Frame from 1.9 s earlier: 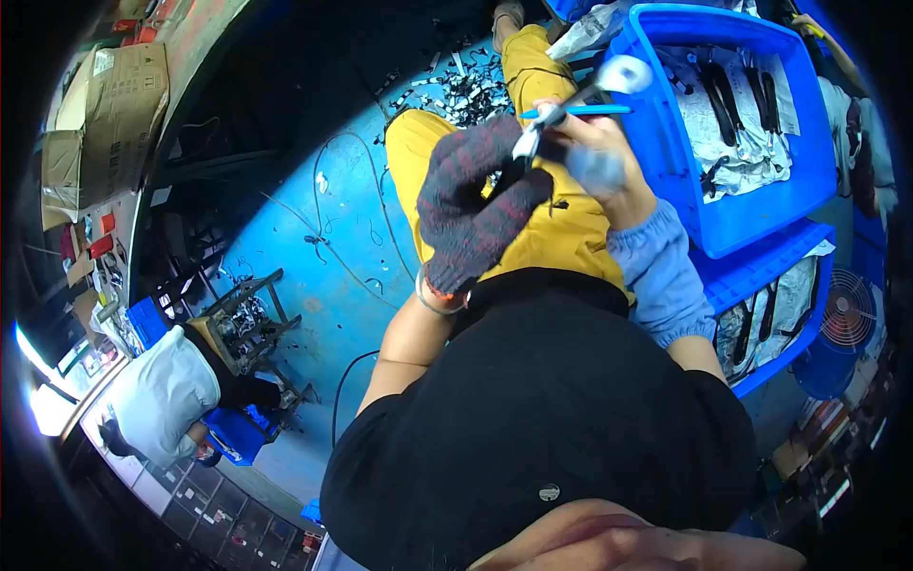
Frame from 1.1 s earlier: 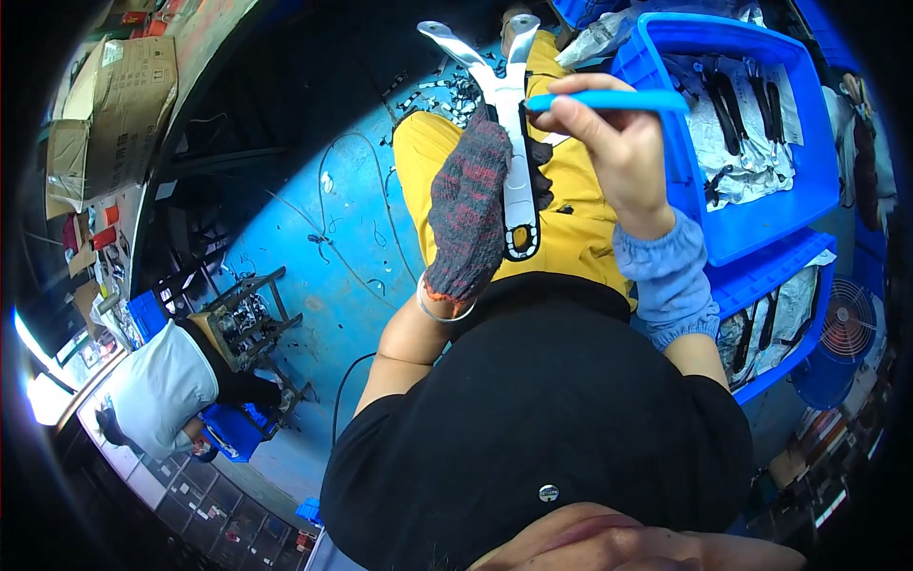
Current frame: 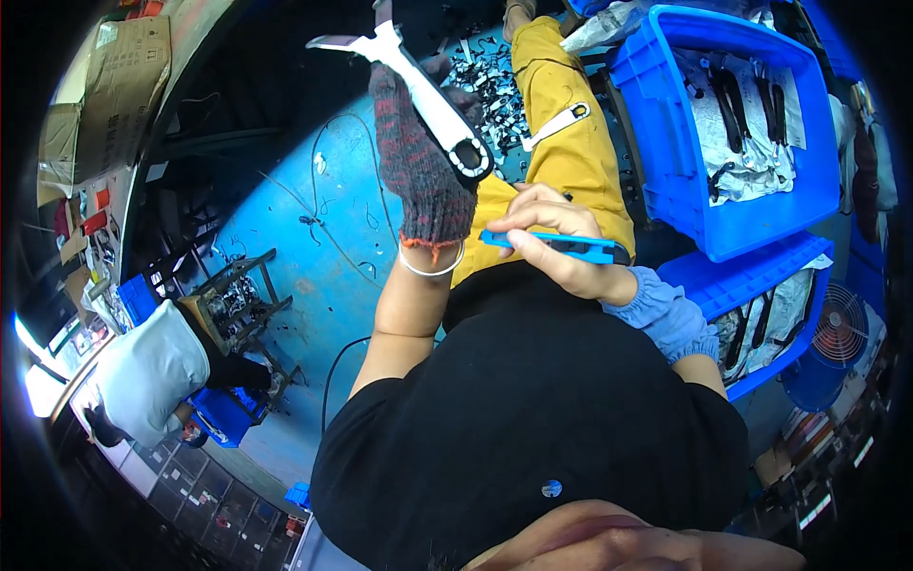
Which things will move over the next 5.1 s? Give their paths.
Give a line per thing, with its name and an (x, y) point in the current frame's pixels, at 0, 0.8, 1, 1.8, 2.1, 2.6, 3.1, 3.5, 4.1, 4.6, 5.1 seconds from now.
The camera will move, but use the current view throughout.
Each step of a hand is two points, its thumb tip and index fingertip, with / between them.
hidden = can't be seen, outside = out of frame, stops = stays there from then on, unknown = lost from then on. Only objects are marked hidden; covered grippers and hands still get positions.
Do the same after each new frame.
blue utility knife: (553, 244) (637, 157) (632, 160) (618, 136) (593, 161) (618, 133) (604, 144) (626, 129) (609, 142) (609, 189) (589, 269)
forked metal handle with black grip: (424, 97) (546, 146) (539, 149) (527, 120) (505, 76) (525, 106) (521, 98) (530, 100) (519, 99) (530, 110) (504, 111)
left hand: (379, 79)/(417, 61) (535, 139)/(556, 138) (525, 130)/(553, 135) (516, 106)/(539, 99) (529, 110)/(486, 39) (543, 114)/(542, 90) (529, 107)/(526, 69) (526, 98)/(532, 76) (516, 97)/(511, 59) (531, 112)/(524, 72) (480, 80)/(453, 35)
right hand: (515, 241)/(497, 231) (593, 132)/(588, 102) (593, 136)/(584, 109) (572, 101)/(572, 64) (550, 117)/(551, 93) (569, 90)/(562, 50) (554, 94)/(551, 65) (577, 84)/(569, 46) (553, 94)/(548, 69) (559, 132)/(563, 104) (549, 222)/(551, 193)

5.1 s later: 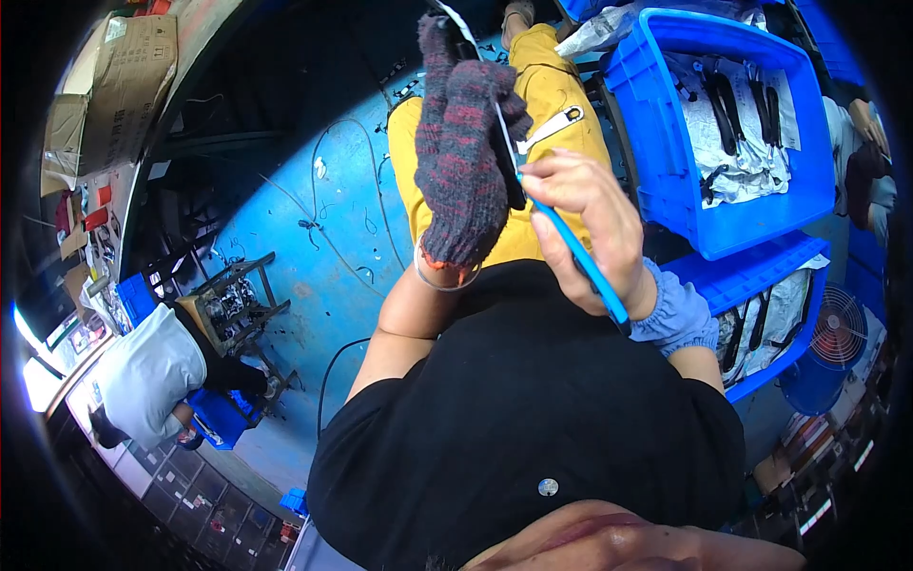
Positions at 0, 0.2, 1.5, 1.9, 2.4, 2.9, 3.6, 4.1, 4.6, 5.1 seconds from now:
blue utility knife: (578, 257) (568, 266) (601, 207) (578, 193) (663, 126) (635, 143) (666, 69) (606, 143) (516, 150) (563, 104)
forked metal handle with black grip: (495, 107) (474, 94) (549, 175) (533, 170) (540, 170) (488, 176) (490, 201) (509, 168) (512, 157) (514, 146)
left hand: (472, 77)/(448, 36) (443, 69)/(440, 39) (584, 212)/(568, 135) (552, 206)/(541, 175) (536, 147)/(564, 142) (457, 157)/(518, 177) (497, 200)/(519, 191) (490, 160)/(532, 166) (308, 139)/(342, 132) (496, 125)/(535, 128)
right hand: (539, 212)/(539, 182) (532, 235)/(532, 207) (541, 237)/(558, 212) (517, 223)/(546, 203) (635, 116)/(632, 98) (600, 115)/(587, 106) (624, 27)/(636, 37) (535, 104)/(514, 113) (498, 140)/(501, 119) (521, 100)/(541, 91)

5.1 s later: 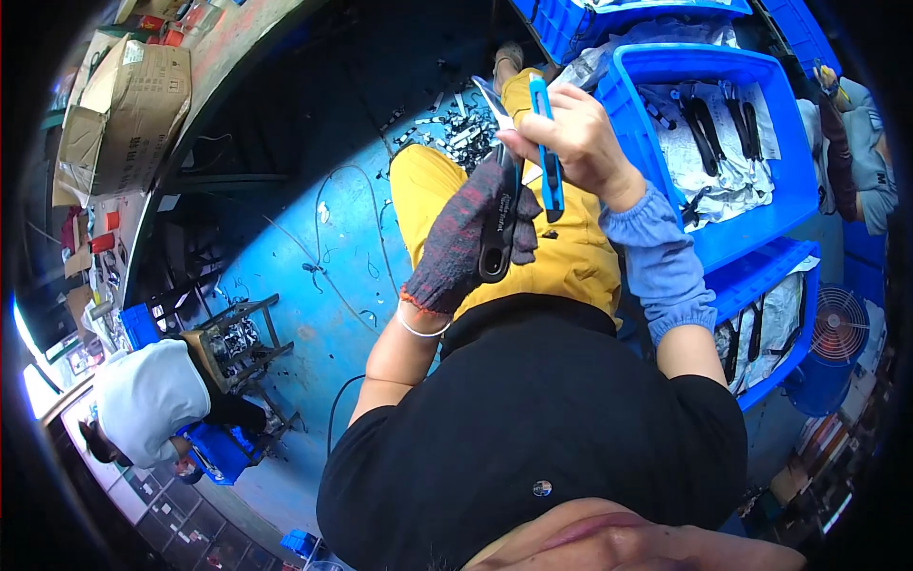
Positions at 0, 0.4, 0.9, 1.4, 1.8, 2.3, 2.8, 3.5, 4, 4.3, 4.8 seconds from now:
blue utility knife: (546, 146) (537, 148) (600, 80) (521, 159) (610, 229) (568, 159) (576, 139) (531, 207) (571, 171) (557, 174) (707, 258)
forked metal handle with black grip: (505, 186) (497, 187) (498, 229) (478, 159) (427, 139) (484, 154) (503, 153) (417, 130) (428, 153) (612, 158) (743, 402)
left hand: (488, 168)/(523, 169) (474, 173)/(512, 177) (482, 211)/(522, 210) (501, 181)/(493, 157) (453, 134)/(448, 131) (499, 160)/(482, 121) (524, 175)/(502, 126) (410, 141)/(375, 95) (410, 151)/(408, 102) (509, 170)/(525, 126) (539, 147)/(558, 145)
right hand: (510, 144)/(526, 135) (505, 163)/(527, 140) (582, 69)/(582, 59) (484, 146)/(496, 142) (539, 165)/(557, 177) (519, 132)/(513, 116) (540, 108)/(549, 107) (496, 211)/(485, 211) (526, 177)/(528, 131) (537, 181)/(553, 138) (769, 386)/(773, 376)

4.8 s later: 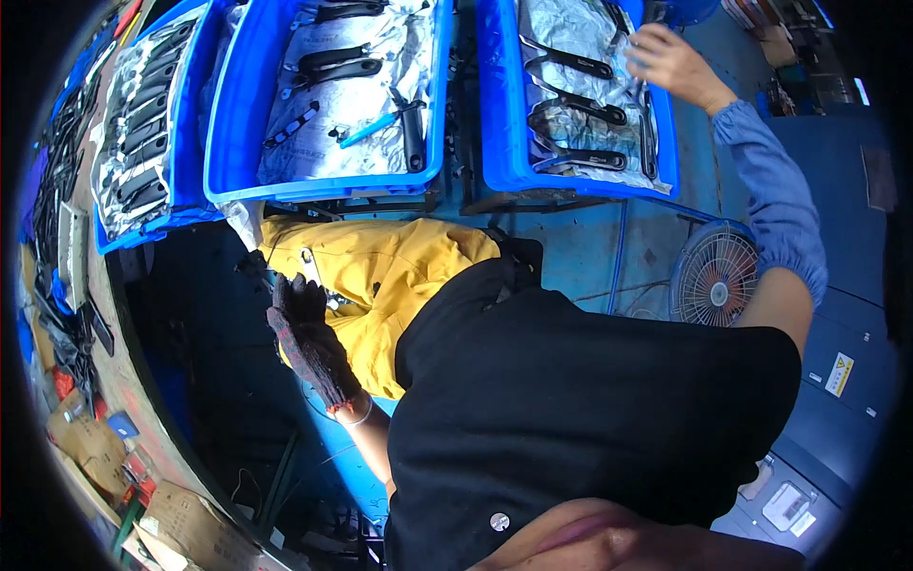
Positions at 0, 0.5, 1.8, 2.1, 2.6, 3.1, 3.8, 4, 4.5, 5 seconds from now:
blue utility knife: (411, 162) (541, 49) (298, 195) (297, 332) (285, 322) (270, 320) (249, 317) (248, 320) (236, 305) (228, 293)
forked metal handle with black grip: (411, 131) (411, 131) (295, 199) (266, 306) (270, 297) (306, 311) (261, 318) (262, 319) (271, 325) (269, 310)
left hand: (269, 315)/(283, 276) (292, 296)/(297, 274) (239, 268)/(266, 220) (217, 347)/(216, 323) (222, 337)/(229, 307) (275, 338)/(287, 310) (265, 355)/(231, 354) (265, 356)/(230, 356) (268, 349)/(230, 358) (273, 348)/(241, 334)
right hand: (652, 72)/(640, 63) (532, 67)/(516, 62) (293, 232)/(253, 229) (292, 342)/(269, 356) (279, 332)/(266, 340) (178, 23)/(164, 25) (253, 358)/(235, 344) (255, 360)/(233, 344) (239, 331)/(229, 318) (234, 329)/(226, 318)

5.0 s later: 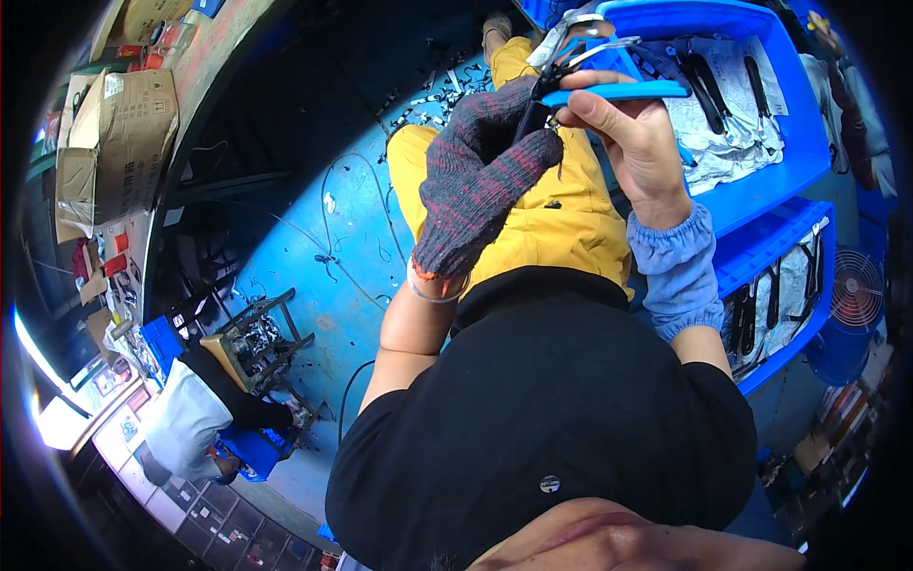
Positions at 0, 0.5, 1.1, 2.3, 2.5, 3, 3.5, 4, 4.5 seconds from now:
blue utility knife: (618, 93) (574, 82) (605, 101) (558, 120) (549, 153) (592, 146) (608, 143) (559, 145) (549, 247)
forked metal handle with black grip: (528, 114) (493, 86) (487, 135) (480, 128) (461, 126) (508, 131) (516, 148) (474, 97) (430, 120)
left hand: (554, 151)/(531, 100) (514, 142)/(486, 87) (451, 110)/(504, 104) (464, 116)/(482, 108) (427, 103)/(456, 98) (475, 112)/(502, 96) (509, 141)/(525, 122) (489, 125)/(447, 80) (409, 118)/(406, 96)
right hand: (578, 103)/(564, 83) (548, 72)/(532, 70) (526, 108)/(525, 79) (517, 94)/(497, 84) (521, 138)/(503, 129) (553, 134)/(547, 101) (565, 128)/(554, 106) (518, 130)/(513, 107) (520, 228)/(509, 204)

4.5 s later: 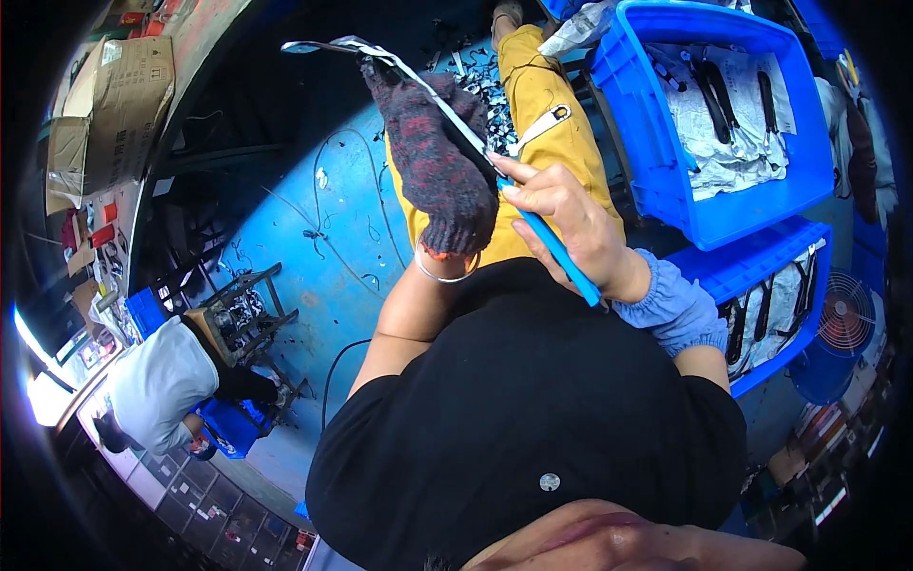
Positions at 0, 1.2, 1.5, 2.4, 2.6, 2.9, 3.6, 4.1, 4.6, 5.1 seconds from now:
blue utility knife: (551, 243) (593, 203) (574, 194) (760, 110) (602, 130) (592, 134) (566, 95) (544, 109) (555, 145) (587, 104)
forked metal handle with black grip: (435, 100) (547, 144) (534, 143) (434, 187) (474, 165) (508, 173) (499, 118) (504, 96) (479, 75) (482, 120)
left hand: (414, 96)/(412, 73) (562, 188)/(546, 108) (548, 187)/(536, 107) (445, 193)/(463, 193) (453, 153)/(491, 151) (478, 155)/(530, 174) (509, 125)/(512, 116) (521, 111)/(493, 93) (498, 94)/(485, 86) (464, 98)/(515, 113)
right hand: (520, 220)/(513, 194) (536, 217)/(556, 211) (524, 207)/(541, 202) (706, 72)/(699, 55) (586, 118)/(563, 98) (535, 107)/(528, 121) (515, 94)/(534, 71) (512, 77)/(531, 91) (498, 127)/(514, 141) (547, 86)/(547, 60)

